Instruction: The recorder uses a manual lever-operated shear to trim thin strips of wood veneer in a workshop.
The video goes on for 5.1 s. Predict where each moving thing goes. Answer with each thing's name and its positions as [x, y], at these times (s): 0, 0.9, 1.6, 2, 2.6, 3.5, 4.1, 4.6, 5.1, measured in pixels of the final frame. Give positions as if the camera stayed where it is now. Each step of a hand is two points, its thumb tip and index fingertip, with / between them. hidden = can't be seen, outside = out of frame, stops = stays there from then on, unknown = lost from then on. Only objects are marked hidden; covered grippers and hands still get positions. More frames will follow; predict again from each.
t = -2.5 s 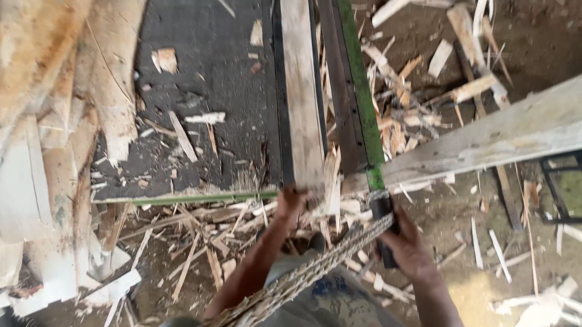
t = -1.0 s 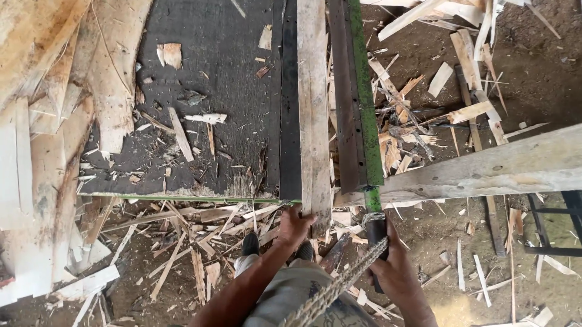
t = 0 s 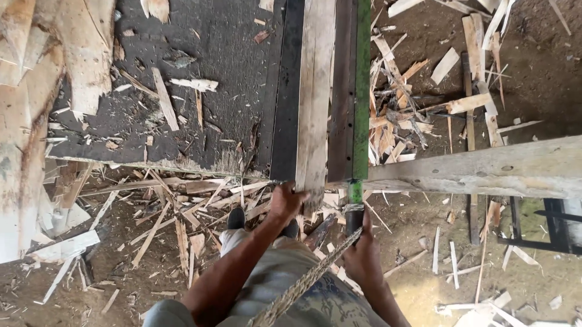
narrow pale veneer strip: [316, 91] [303, 91] [312, 115] [305, 95] [190, 52] [169, 89] [177, 105] [175, 102] [167, 106]
green shear lever with blade: [353, 91] [366, 102] [376, 111] [376, 111] [374, 109] [383, 103] [383, 89] [398, 98] [373, 96]
left hand: [307, 193]/[299, 187] [279, 190]/[279, 182] [305, 124]/[303, 127] [306, 130]/[305, 123] [234, 85]/[228, 82] [207, 89]/[209, 91] [202, 105]/[205, 105] [196, 105]/[197, 106] [199, 110]/[202, 112]
right hand: [340, 235]/[365, 203] [335, 250]/[364, 224] [297, 239]/[301, 229] [299, 253]/[302, 240] [365, 221]/[366, 208] [356, 243]/[377, 215] [362, 233]/[378, 206] [370, 239]/[395, 204] [343, 223]/[365, 203]

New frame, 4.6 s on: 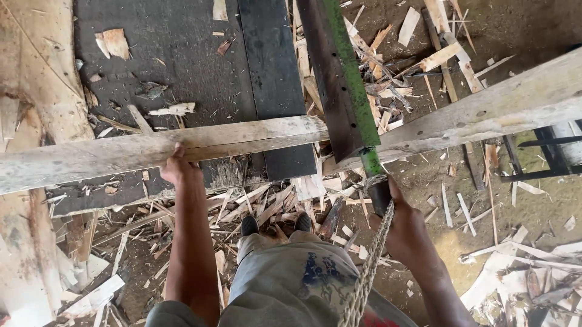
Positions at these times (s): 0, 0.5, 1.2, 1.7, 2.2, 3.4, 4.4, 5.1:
narrow pale veneer strip: [159, 151] [154, 157] [121, 187] [121, 213] outside outside stops
green shear lever with blade: [338, 77] [329, 80] [326, 11] stops
left hand: [176, 146]/[177, 147] [181, 150]/[184, 151] [208, 195]/[208, 194] [146, 226]/[148, 227] outside outside outside [41, 236]/[47, 236]
right hand: [371, 215]/[382, 174] [347, 209]/[362, 183] [343, 213]/[349, 199] unknown

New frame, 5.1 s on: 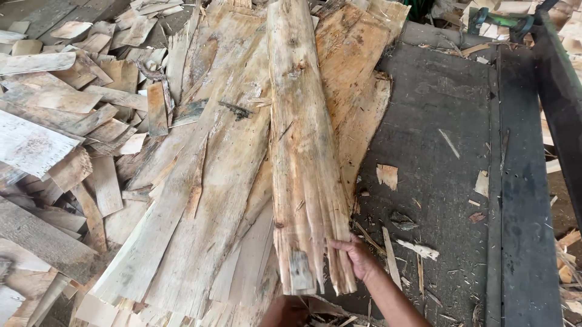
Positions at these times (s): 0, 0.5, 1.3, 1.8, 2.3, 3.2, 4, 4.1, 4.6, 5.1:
wide brown veneer sheet: [302, 145] [328, 171] [478, 267] outside outside outside outside outside [548, 285] [567, 294]
green shear lever with blade: [562, 114] [562, 114] [562, 114] [562, 114] [562, 114] outside outside outside outside outside
left hand: [305, 314]/[304, 314] [326, 278]/[329, 272] outside outside outside outside outside outside outside outside
right hand: [331, 242]/[336, 231] [374, 280]/[382, 268] outside outside outside outside outside outside outside outside

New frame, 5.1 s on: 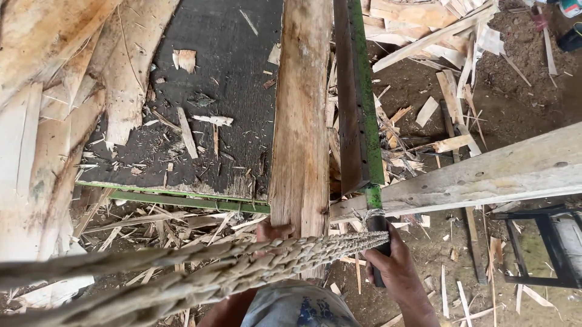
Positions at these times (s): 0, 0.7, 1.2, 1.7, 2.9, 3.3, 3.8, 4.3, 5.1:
wide brown veneer sheet: [303, 123] [306, 118] [308, 110] [308, 106] [303, 98] [311, 107] [303, 119] [300, 130] [300, 138]
green shear lever with blade: [358, 95] [355, 101] [354, 109] [345, 114] [364, 119] [363, 109] stops
left hand: [284, 234]/[284, 225] [297, 208]/[297, 209] [299, 186]/[296, 182] [302, 181]/[297, 174] [298, 208]/[292, 179] [287, 172]/[288, 163] [272, 211]/[270, 204] [259, 227]/[262, 217] [267, 242]/[262, 222]
right hand: [363, 250]/[371, 222] [360, 241]/[367, 223] [358, 246]/[369, 227] [346, 249]/[359, 230] [368, 256]/[374, 246] [362, 261]/[369, 248] [360, 259]/[363, 247] [371, 253]/[378, 233] [367, 250]/[373, 231]

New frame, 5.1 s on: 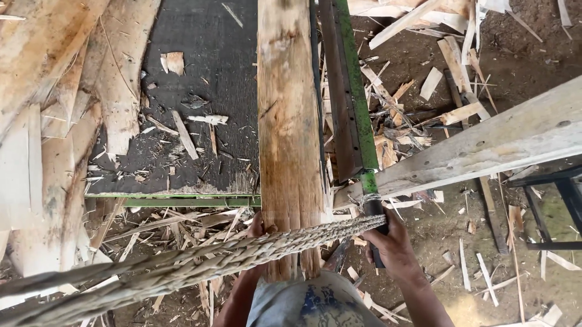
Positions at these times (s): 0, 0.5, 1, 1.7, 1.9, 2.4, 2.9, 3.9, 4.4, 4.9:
wide brown veneer sheet: [290, 127] [285, 128] [288, 128] [290, 126] [290, 124] [290, 132] [295, 134] [293, 127] [286, 114] [290, 112]
green shear lever with blade: [351, 91] [342, 92] [342, 91] [343, 96] [344, 99] [340, 98] [343, 96] [338, 107] [336, 112] [342, 111]
left hand: [268, 233]/[261, 214] [276, 230]/[269, 212] [278, 230]/[273, 214] [281, 213]/[273, 196] [281, 209]/[271, 191] [283, 223]/[281, 209] [287, 226]/[272, 211] [283, 210]/[275, 195] [275, 176]/[269, 163] [283, 168]/[279, 159]
right hand: [362, 231]/[369, 212] [363, 233]/[368, 210] [364, 226]/[368, 207] [364, 222]/[367, 206] [366, 221]/[370, 207] [361, 224]/[365, 205] [362, 224]/[368, 203] [349, 228]/[356, 212] [351, 236]/[359, 212] [357, 234]/[368, 217]

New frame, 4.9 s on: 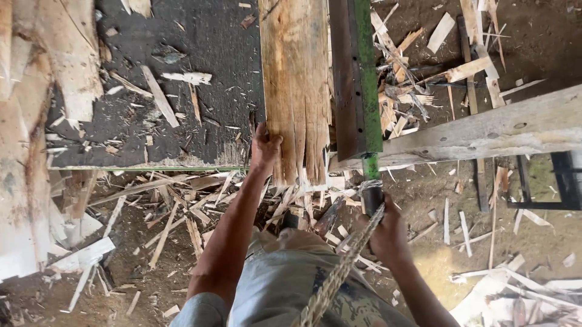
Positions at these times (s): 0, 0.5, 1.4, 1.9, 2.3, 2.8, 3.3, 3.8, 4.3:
wide brown veneer sheet: [296, 73] [299, 67] [297, 97] [288, 99] [179, 48] [156, 103] [172, 92] [174, 85] [175, 81]
left hand: [282, 138]/[279, 128] [280, 134]/[277, 126] [262, 104]/[273, 113] [286, 88]/[282, 82] [184, 56]/[179, 50] [199, 118]/[201, 114] [229, 100]/[226, 99] stops
right hand: [360, 217]/[372, 200] [347, 217]/[356, 199] [325, 249]/[332, 220] [322, 240]/[319, 232] [389, 206]/[382, 192] [367, 212]/[371, 191] [353, 204]/[368, 188] [362, 211]/[370, 190] [364, 216]/[371, 193]

